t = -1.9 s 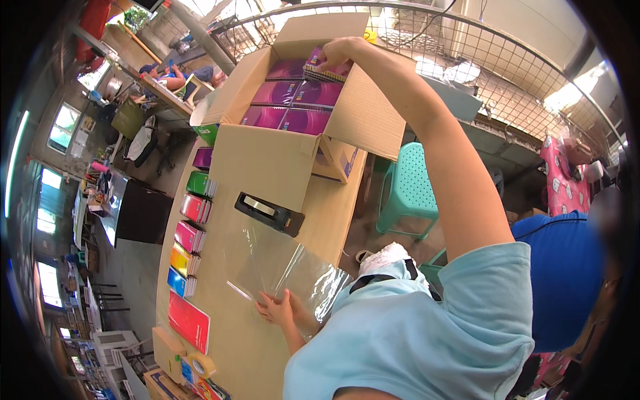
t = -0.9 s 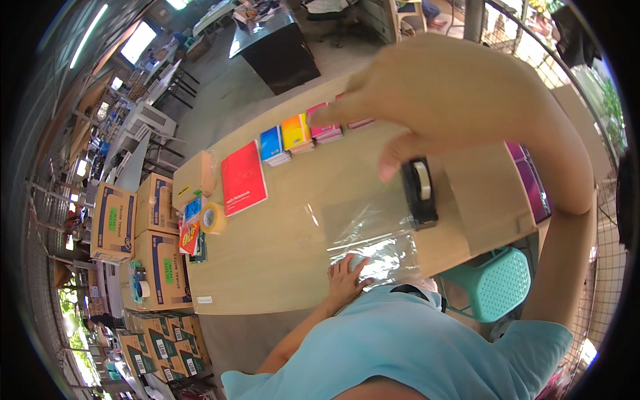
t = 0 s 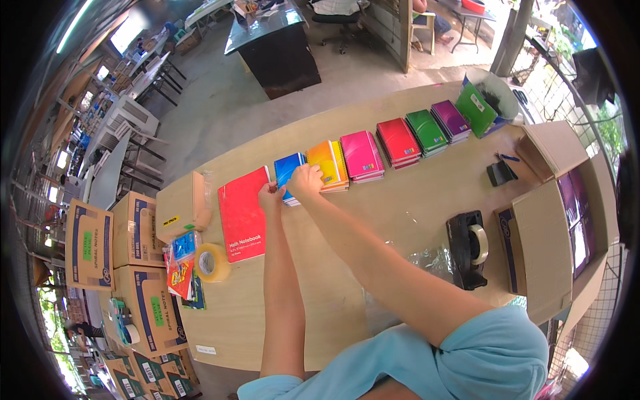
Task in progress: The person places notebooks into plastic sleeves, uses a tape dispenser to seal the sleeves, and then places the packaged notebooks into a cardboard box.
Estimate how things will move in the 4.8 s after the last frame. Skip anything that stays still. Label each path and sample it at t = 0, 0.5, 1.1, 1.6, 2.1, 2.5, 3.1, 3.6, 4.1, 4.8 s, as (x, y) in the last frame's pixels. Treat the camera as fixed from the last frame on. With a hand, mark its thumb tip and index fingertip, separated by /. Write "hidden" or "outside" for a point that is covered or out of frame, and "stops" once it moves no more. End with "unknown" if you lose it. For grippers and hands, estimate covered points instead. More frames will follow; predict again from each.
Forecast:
blue spiral notebook: (288, 170) (276, 186) (314, 222) (313, 217) (344, 218) (349, 230) hidden hidden hidden hidden
yellow spiral notebook: (327, 161) (327, 161) (327, 161) (326, 156) (320, 201) (327, 211) (373, 192) (375, 198) (402, 207) (372, 182)
pink spiral notebook: (360, 154) (360, 154) (360, 154) (360, 154) (374, 149) (366, 149) (354, 204) (355, 208) (396, 215) (389, 215)
red spiral notebook: (397, 140) (397, 140) (397, 140) (397, 140) (397, 140) (397, 140) (401, 139) (394, 166) (379, 222) (381, 214)
green spiral notebook: (426, 130) (426, 130) (426, 130) (426, 130) (426, 130) (426, 130) (426, 130) (426, 130) (427, 129) (405, 189)
left hand: (284, 186)/(275, 183) (270, 187)/(276, 183) (307, 222)/(307, 214) (307, 217)/(303, 209) (314, 206)/(321, 194) (323, 214)/(324, 205) (348, 200)/(352, 192) (350, 202)/(350, 194) (372, 217)/(381, 211) (374, 206)/(378, 200)
right hand: (297, 178)/(304, 172) (286, 179)/(293, 175) (336, 165)/(349, 154) (337, 155)/(350, 145) (382, 149)/(394, 154) (374, 155)/(390, 148) (410, 149)/(421, 145) (413, 165)/(405, 158) (440, 138)/(445, 135) (428, 200)/(419, 188)

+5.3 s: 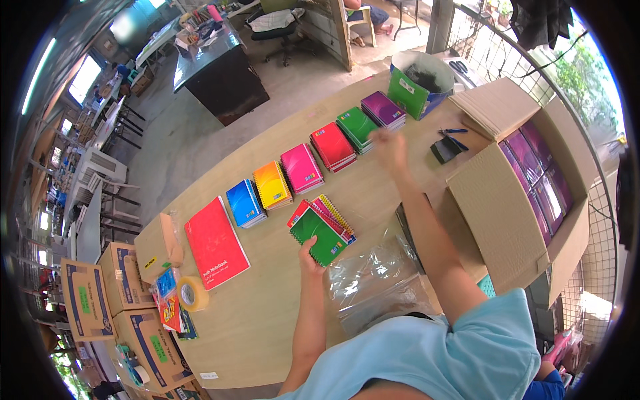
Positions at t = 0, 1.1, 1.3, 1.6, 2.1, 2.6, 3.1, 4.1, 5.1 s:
blue spiral notebook: hidden (359, 290) (419, 342) (412, 318) (397, 321) (391, 323) (393, 319) (379, 309) (370, 297)
yellow spiral notebook: (335, 213) (355, 284) (413, 353) hidden hidden hidden hidden hidden hidden
purple spiral notebook: (383, 109) (372, 321) hidden hidden hidden hidden hidden hidden hidden
left hand: (315, 238)/(320, 226) (363, 317)/(350, 292) (388, 348)/(409, 342) (378, 321)/(373, 276) (401, 327)/(377, 290) (398, 326)/(380, 298) (396, 322)/(377, 295) (367, 331)/(344, 320) (337, 292)/(346, 282)
right hand: (373, 138)/(372, 139) (418, 266)/(378, 287) (414, 327)/(391, 328) (404, 319)/(423, 273) (390, 330)/(406, 282) (383, 331)/(399, 290) (382, 323)/(401, 291) (369, 312)/(361, 283) (387, 271)/(388, 271)

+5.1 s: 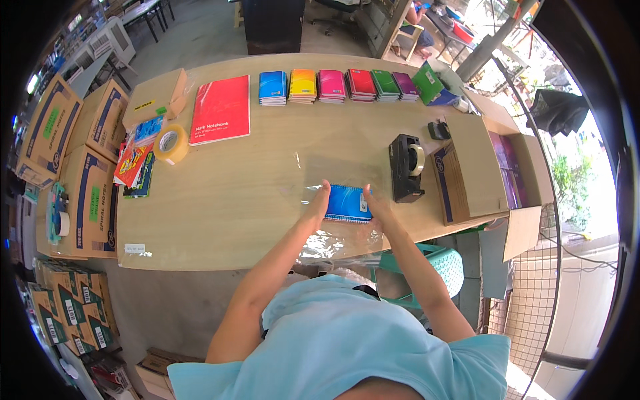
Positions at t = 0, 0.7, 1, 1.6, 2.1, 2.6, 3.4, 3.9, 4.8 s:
left hand: (324, 181)/(325, 190) (319, 208)/(306, 209) (320, 210)/(307, 208) (324, 248)/(324, 248) (330, 251)/(327, 248) (337, 238)/(332, 234) (327, 276)/(341, 262) (361, 243)/(365, 217) (362, 252)/(365, 225)
right hand: (369, 186)/(362, 199) (380, 203)/(367, 220) (379, 202)/(366, 219) (353, 256)/(356, 251) (352, 252)/(354, 250) (349, 275)/(350, 263) (380, 202)/(381, 198) (364, 182)/(369, 180) (354, 171)/(353, 171)

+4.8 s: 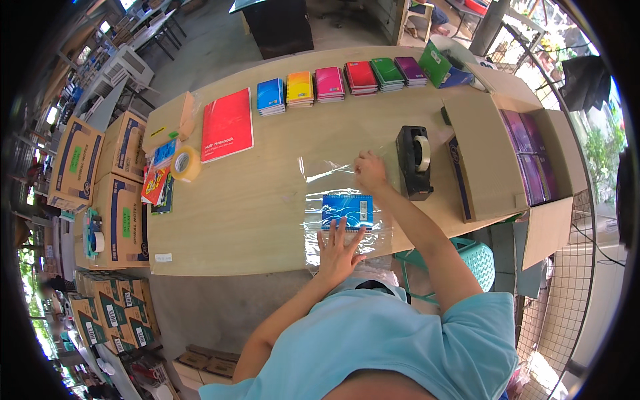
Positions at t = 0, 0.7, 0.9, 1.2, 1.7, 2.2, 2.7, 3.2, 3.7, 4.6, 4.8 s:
left hand: (365, 256)/(365, 229) (364, 246)/(359, 218) (365, 243)/(361, 216) (365, 242)/(364, 217) (366, 241)/(362, 216) (362, 237)/(353, 212) (362, 227)/(346, 202) (358, 242)/(346, 212) (312, 212)/(313, 198) (346, 222)/(347, 208) (339, 223)/(340, 209)
right hand: (358, 170)/(356, 170) (349, 185)/(344, 182) (353, 197)/(349, 194) (351, 199)/(346, 196) (348, 200)/(344, 200) (349, 212)/(344, 209) (344, 212)/(346, 212) (348, 227)/(347, 211) (357, 224)/(350, 205) (430, 177)/(429, 183) (422, 190)/(423, 195)

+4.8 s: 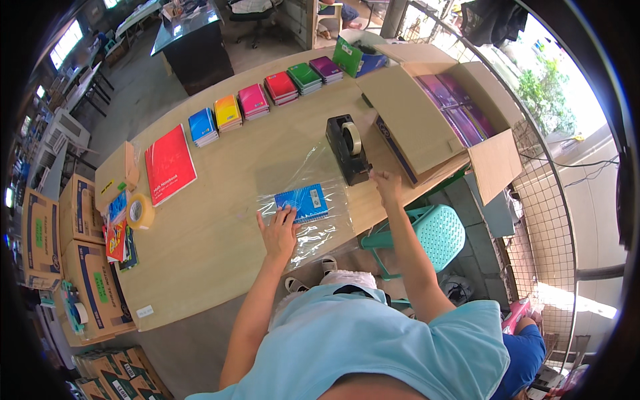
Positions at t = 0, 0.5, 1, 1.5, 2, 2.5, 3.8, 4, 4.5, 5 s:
blue spiral notebook: (301, 203) (301, 203) (300, 204) (293, 211) (306, 221) stops
piece of clear tape: (371, 171) (317, 202) hidden hidden hidden hidden hidden hidden hidden hidden
left hand: (297, 224)/(294, 210) (301, 224)/(297, 211) (291, 223)/(285, 204) (305, 223)/(287, 215) (303, 235)/(268, 218) (296, 241)/(297, 217) (315, 237)/(297, 215) (316, 237)/(302, 214) (312, 231)/(300, 217) (309, 226)/(300, 215)
right hand: (366, 172)/(368, 176) (321, 200)/(325, 188) (316, 213)/(323, 171) (312, 219)/(304, 191) (320, 217)/(324, 182) (332, 206)/(320, 203) (305, 211)/(298, 164) (305, 212)/(295, 166) stops

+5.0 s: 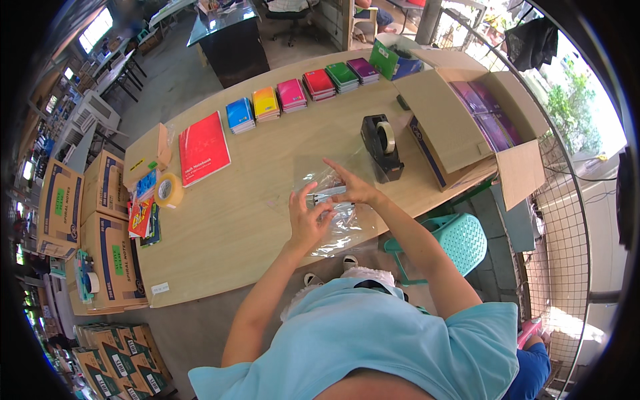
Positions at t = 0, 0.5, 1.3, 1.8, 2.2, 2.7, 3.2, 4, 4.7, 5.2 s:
blue spiral notebook: (337, 211) (334, 210) (339, 215) (344, 212) (345, 212) (339, 214) (351, 207) (335, 213) stops
clear plastic sheet: (333, 201) (332, 199) (336, 206) (343, 204) (343, 204) (337, 206) (347, 202) (334, 202) (331, 203) (331, 206)
piece of clear tape: hidden hidden hidden hidden (392, 196) (345, 210) hidden hidden hidden hidden
left hand: (337, 216)/(329, 206) (334, 204)/(322, 193) (334, 206)/(330, 197) (338, 204)/(335, 203) (336, 205)/(332, 205) (333, 206)/(330, 202) (340, 213)/(329, 168) (326, 220)/(313, 187) (334, 220)/(316, 207) (324, 232)/(330, 205)
right hand: (333, 201)/(326, 159) (341, 205)/(341, 167) (341, 206)/(335, 201) (403, 153)/(405, 158) (398, 184)/(396, 189) (344, 210)/(365, 188) (353, 227)/(341, 216) (360, 211)/(363, 175) (347, 196)/(352, 188) (354, 194)/(348, 192)

